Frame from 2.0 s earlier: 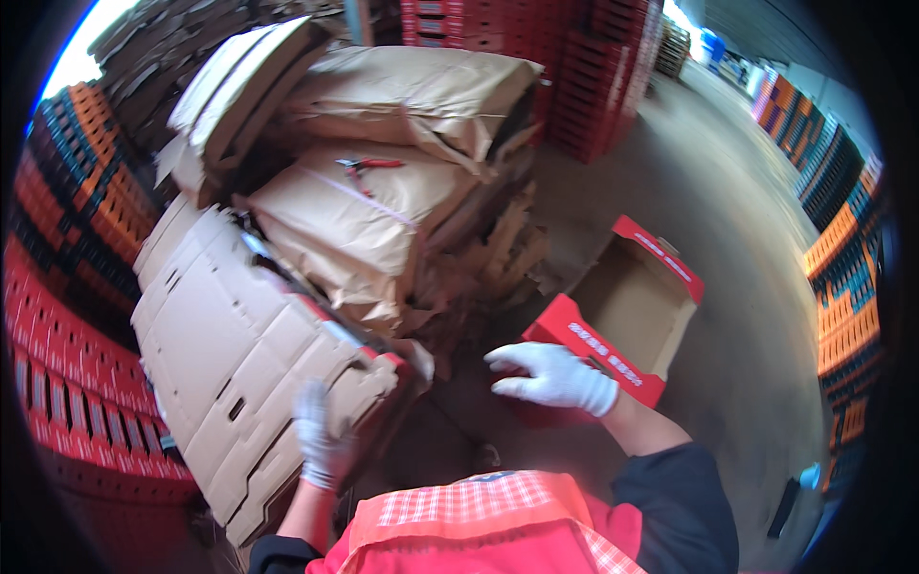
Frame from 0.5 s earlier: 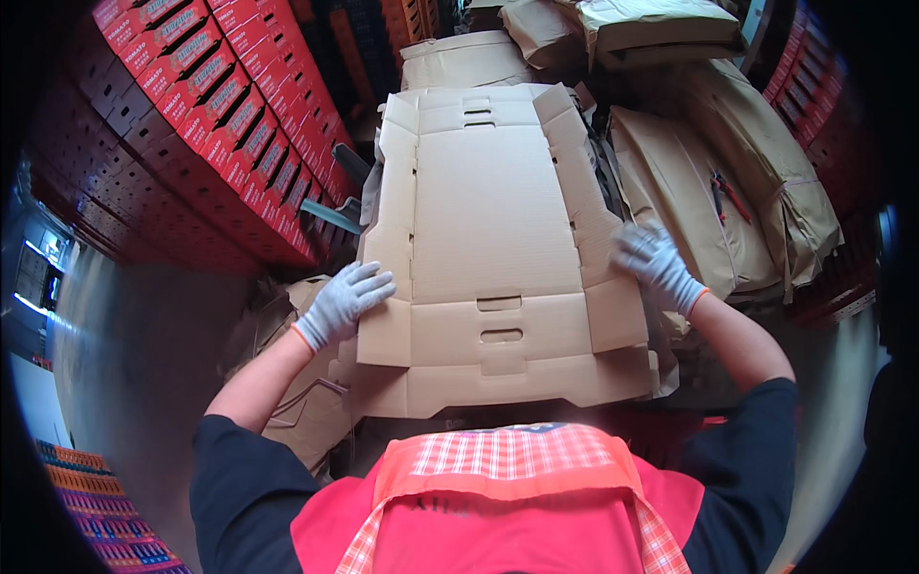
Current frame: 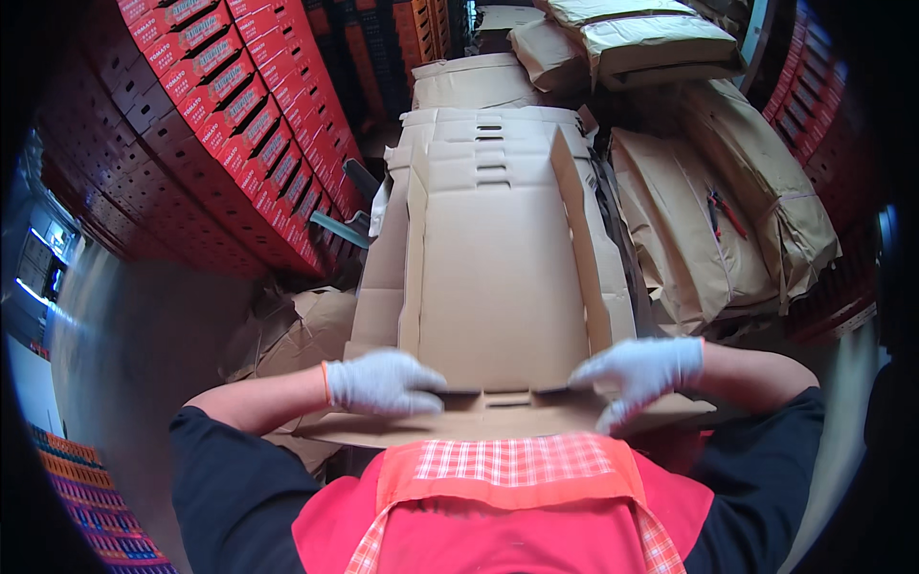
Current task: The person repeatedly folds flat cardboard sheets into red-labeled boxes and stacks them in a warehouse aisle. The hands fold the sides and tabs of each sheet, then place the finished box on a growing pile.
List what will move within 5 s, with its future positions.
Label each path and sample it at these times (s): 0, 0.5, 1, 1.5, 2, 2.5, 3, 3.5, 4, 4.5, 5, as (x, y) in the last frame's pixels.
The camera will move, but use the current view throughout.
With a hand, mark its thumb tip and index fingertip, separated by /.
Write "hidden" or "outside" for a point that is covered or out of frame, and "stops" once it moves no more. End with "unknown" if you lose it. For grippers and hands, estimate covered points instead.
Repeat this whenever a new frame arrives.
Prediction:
red cardboard tomato box: (495, 280) (500, 248) (537, 197) (442, 240) (445, 229) (438, 227) (495, 202) (590, 163) (569, 152) (399, 137) (487, 247)
left hand: (431, 398)/(433, 379) (403, 287)/(401, 260) (493, 325)/(505, 326) (581, 311)/(542, 195) (591, 270)/(583, 186) (478, 135)/(481, 87) (474, 394)/(470, 230) (672, 350)/(643, 208) (624, 329)/(594, 239) (530, 385)/(547, 332) (395, 323)/(409, 307)
right hand: (595, 413)/(578, 377) (579, 289)/(591, 246) (617, 181)/(585, 108) (535, 147)/(539, 128) (591, 134)/(616, 150) (516, 201)/(490, 140) (577, 246)/(569, 254) (635, 248)/(645, 189) (491, 238)/(448, 191) (491, 182)/(495, 171) (584, 349)/(556, 308)

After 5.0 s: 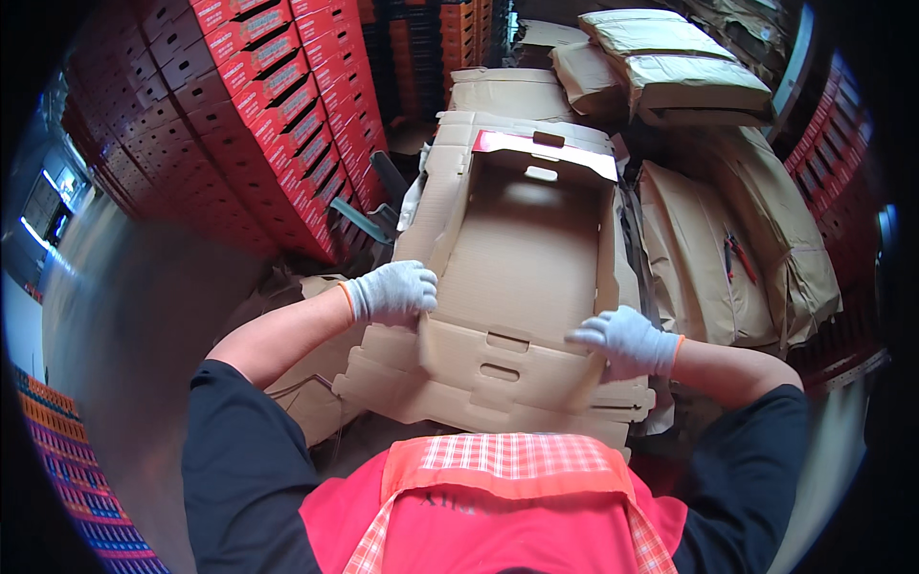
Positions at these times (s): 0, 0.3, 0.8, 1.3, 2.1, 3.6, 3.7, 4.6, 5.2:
red cardboard tomato box: (520, 258) (542, 254) (534, 261) (597, 213) (521, 226) (650, 210) (649, 207) (502, 230) (804, 432)
left hand: (415, 320)/(432, 306) (461, 320)/(449, 298) (421, 299)/(426, 269) (496, 323)/(513, 320) (645, 282)/(622, 220) (705, 352)/(709, 227) (706, 352)/(697, 222) (406, 335)/(395, 292) (592, 464)/(619, 457)
right hand: (596, 369)/(575, 326) (606, 339)/(610, 310) (611, 331)/(618, 289) (686, 218)/(655, 167) (669, 176)/(675, 193) (710, 250)/(713, 218) (683, 271)/(691, 234) (486, 339)/(494, 259) (681, 513)/(755, 471)

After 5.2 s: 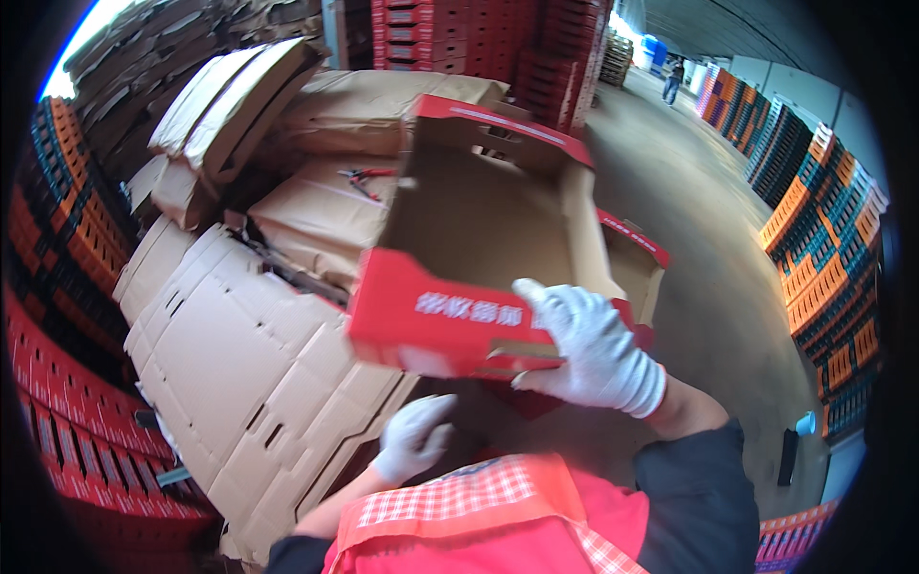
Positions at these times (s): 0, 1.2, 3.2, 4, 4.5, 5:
red cardboard tomato box: (488, 230) (635, 242) (538, 304) stops
red cardboard tomato box: (244, 366) (244, 366) (247, 378) (243, 403) (236, 379) (214, 336)
left hand: (444, 429)/(449, 403) (592, 365)/(604, 336) (229, 411)/(208, 411) (276, 489)/(269, 487) (226, 455)/(192, 437) (245, 459)/(245, 445)
right hand: (526, 379)/(525, 286) (626, 314)/(638, 273) (282, 397)/(268, 358) (342, 387)/(328, 383) (302, 363)/(271, 334) (234, 283)/(204, 258)

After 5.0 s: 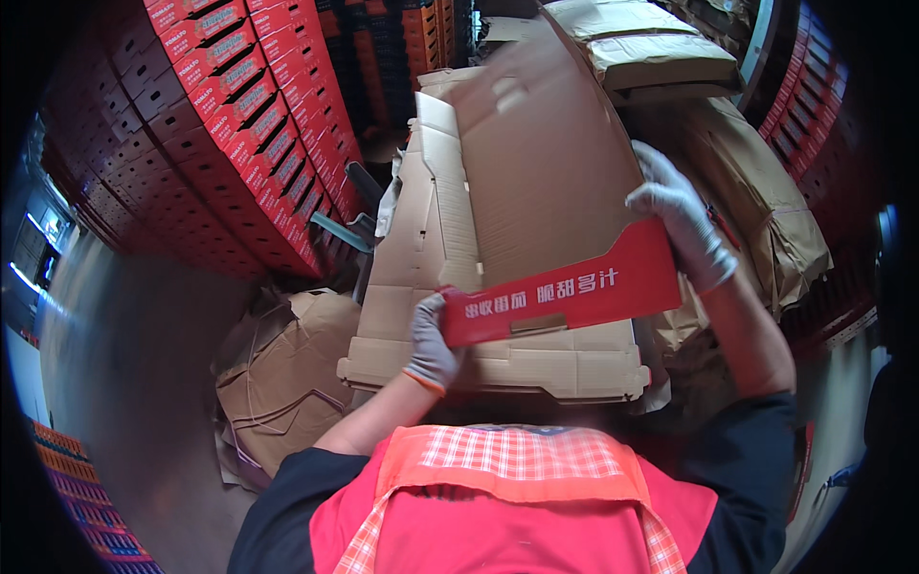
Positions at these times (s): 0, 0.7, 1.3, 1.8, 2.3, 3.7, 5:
red cardboard tomato box: (538, 201) (461, 227) (448, 231) (478, 220) (532, 200) (462, 186) (521, 300)
left hand: (444, 296)/(455, 288) (598, 277)/(557, 189) (594, 270)/(552, 180) (425, 235)/(439, 194) (554, 343)/(565, 230) (558, 384)/(553, 314) (390, 403)/(424, 386)
right hand: (635, 204)/(614, 153) (560, 153)/(568, 130) (563, 150)/(578, 160) (536, 171)/(531, 107) (579, 273)/(573, 277) (475, 185)/(487, 175) (628, 424)/(603, 377)

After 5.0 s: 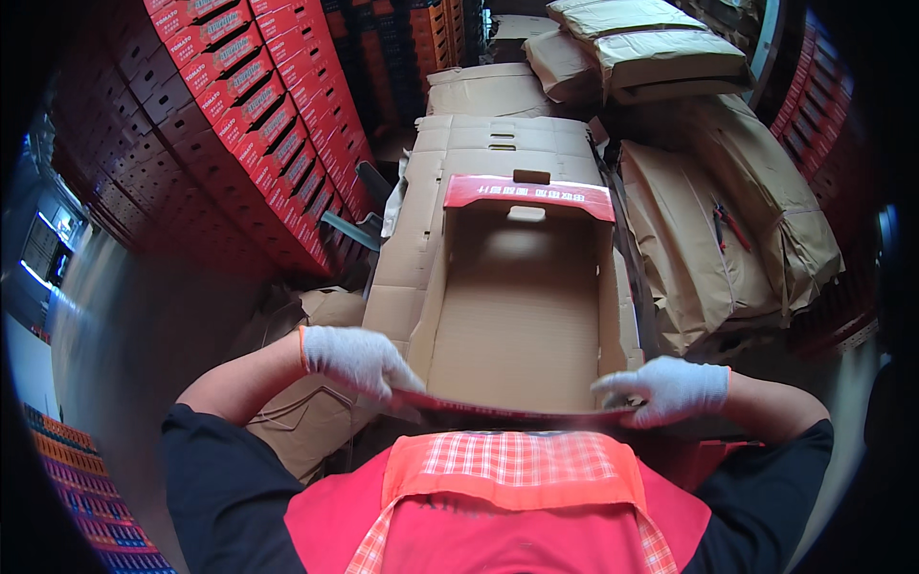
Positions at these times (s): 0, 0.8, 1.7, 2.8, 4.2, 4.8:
red cardboard tomato box: (520, 301) (532, 207) (473, 240) (522, 200) (557, 182) (478, 245)
left hand: (390, 402)/(424, 386) (525, 336)/(544, 332) (608, 285)/(564, 203) (400, 273)/(411, 226) (595, 334)/(553, 226) (368, 326)/(376, 304)
right hand: (627, 430)/(605, 381) (614, 212)/(579, 144) (617, 166)/(646, 183) (612, 168)/(591, 119) (444, 214)/(441, 192) (489, 349)/(479, 288)

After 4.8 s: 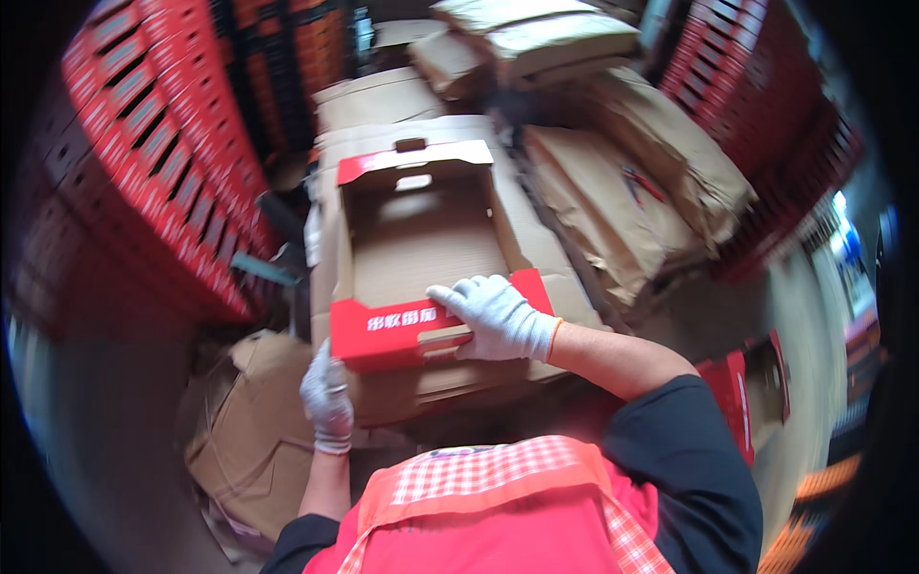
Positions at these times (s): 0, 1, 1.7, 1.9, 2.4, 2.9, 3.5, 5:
red cardboard tomato box: (747, 395) (747, 395) (747, 395) (758, 392) (772, 373) (763, 367) (755, 361) hidden
red cardboard tomato box: (428, 251) (781, 384) (778, 378) (780, 373) (788, 340) (761, 348) (779, 333) hidden
stack of red cardboard boxes: (718, 416) (718, 416) (718, 416) (719, 409) (726, 382) (726, 380) (726, 378) hidden
left hand: (335, 363)/(334, 338) (719, 438)/(727, 431) (759, 378)/(770, 362) (760, 366)/(770, 354) (772, 284)/(766, 278) (750, 291)/(742, 289) (769, 279)/(764, 282) (466, 393)/(444, 371)
right hand: (465, 351)/(440, 293) (752, 430)/(782, 396) (752, 454)/(772, 437) (755, 442)/(770, 437) (755, 323)/(775, 313) (761, 449)/(758, 444) (748, 423)/(741, 412) (585, 321)/(575, 320)

